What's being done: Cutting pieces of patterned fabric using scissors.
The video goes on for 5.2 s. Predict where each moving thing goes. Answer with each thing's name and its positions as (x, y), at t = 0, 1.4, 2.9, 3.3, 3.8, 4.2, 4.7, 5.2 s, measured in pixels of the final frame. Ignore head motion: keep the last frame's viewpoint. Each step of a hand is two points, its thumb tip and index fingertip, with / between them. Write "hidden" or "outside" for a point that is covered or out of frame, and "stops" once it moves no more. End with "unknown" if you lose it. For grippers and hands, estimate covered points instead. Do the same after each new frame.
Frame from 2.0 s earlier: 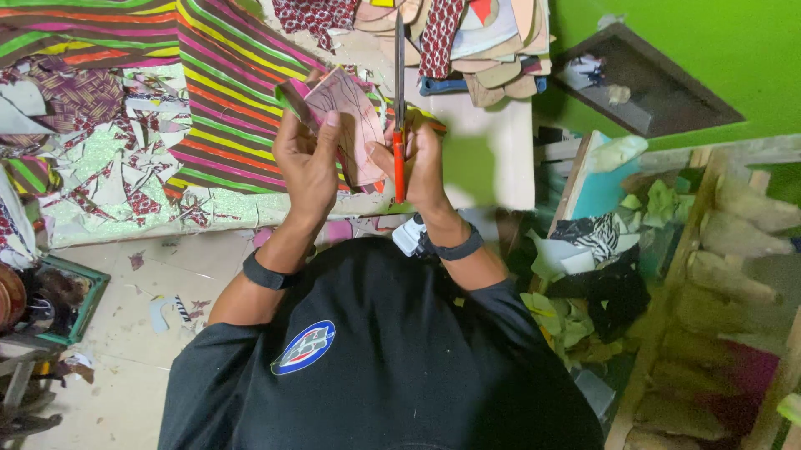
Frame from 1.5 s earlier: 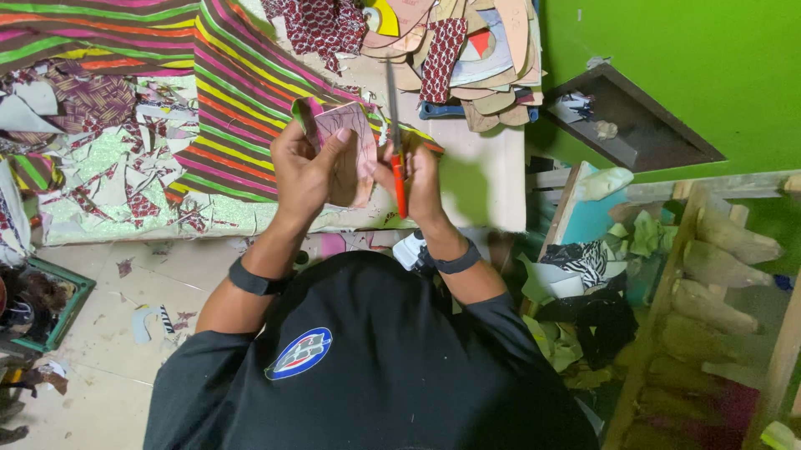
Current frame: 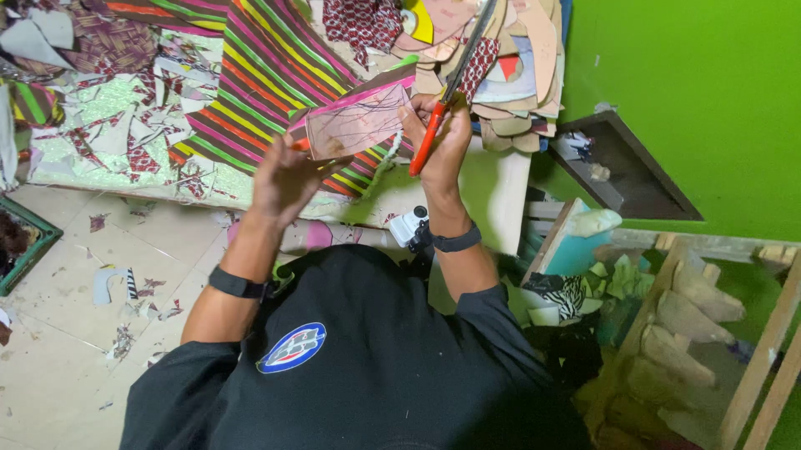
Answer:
scissors with orange and yellow handles: (448, 93) (356, 104) (282, 171) (276, 158) (282, 156) (271, 154) stops
pink paper template with striped fabric piece: (355, 122) (229, 92) (193, 99) stops
left hand: (278, 134)/(319, 112) (238, 100)/(229, 86) (209, 105)/(191, 89) (206, 102)/(187, 86) (200, 98)/(176, 75) (199, 97)/(179, 77) (201, 99)/(190, 90) (198, 97)/(194, 93)
right hand: (401, 111)/(428, 103) (330, 130)/(338, 125) (276, 197)/(268, 181) (264, 192)/(265, 177) (274, 184)/(272, 182) (264, 207)/(262, 174) (265, 209)/(264, 175) (259, 201)/(266, 171)

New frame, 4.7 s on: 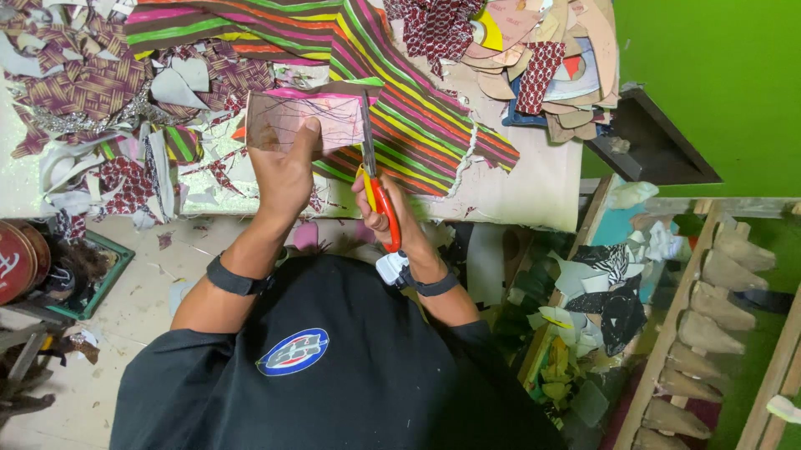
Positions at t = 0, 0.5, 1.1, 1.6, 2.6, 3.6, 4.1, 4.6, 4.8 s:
scissors with orange and yellow handles: (372, 169) (371, 168) (370, 170) (368, 170) (369, 169) (416, 139) (442, 148) (502, 159) (518, 158)
pink paper template with striped fabric piece: (305, 119) (306, 121) (303, 121) (301, 122) (301, 120) (283, 125) (313, 123) (358, 102) (369, 93)
left hand: (312, 122)/(302, 115) (312, 122)/(307, 117) (310, 122)/(300, 118) (306, 123)/(297, 117) (308, 121)/(303, 117) (291, 132)/(275, 113) (315, 124)/(302, 114) (370, 108)/(351, 82) (381, 98)/(362, 71)
right hand: (376, 222)/(356, 189) (370, 215)/(358, 185) (384, 227)/(354, 184) (376, 222)/(352, 186) (378, 223)/(358, 191) (412, 160)/(429, 146) (434, 167)/(435, 160) (497, 186)/(480, 153) (508, 189)/(486, 157)

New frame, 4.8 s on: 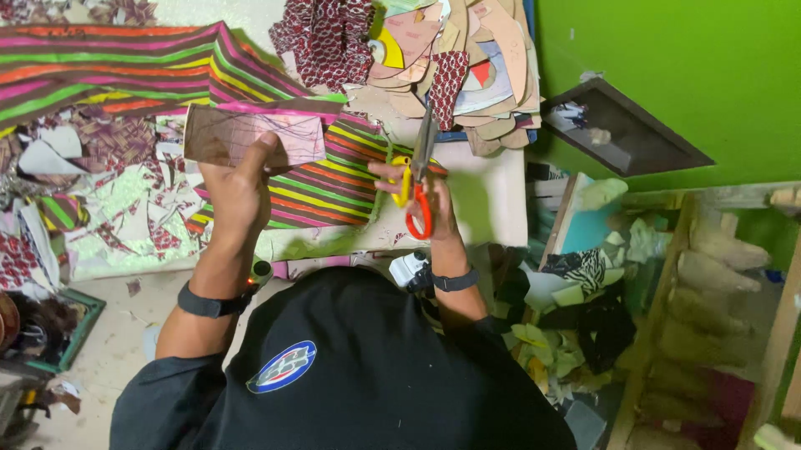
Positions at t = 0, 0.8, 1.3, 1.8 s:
scissors with orange and yellow handles: (418, 170) (418, 147) (453, 165) (436, 195)
pink paper template with striped fabric piece: (255, 136) (244, 150) (252, 158) (256, 166)
left hand: (268, 138)/(243, 117) (258, 155)/(237, 141) (264, 159)/(246, 144) (269, 165)/(248, 146)
right hand: (411, 202)/(391, 174) (402, 181)/(378, 143) (432, 189)/(412, 169) (428, 216)/(405, 199)

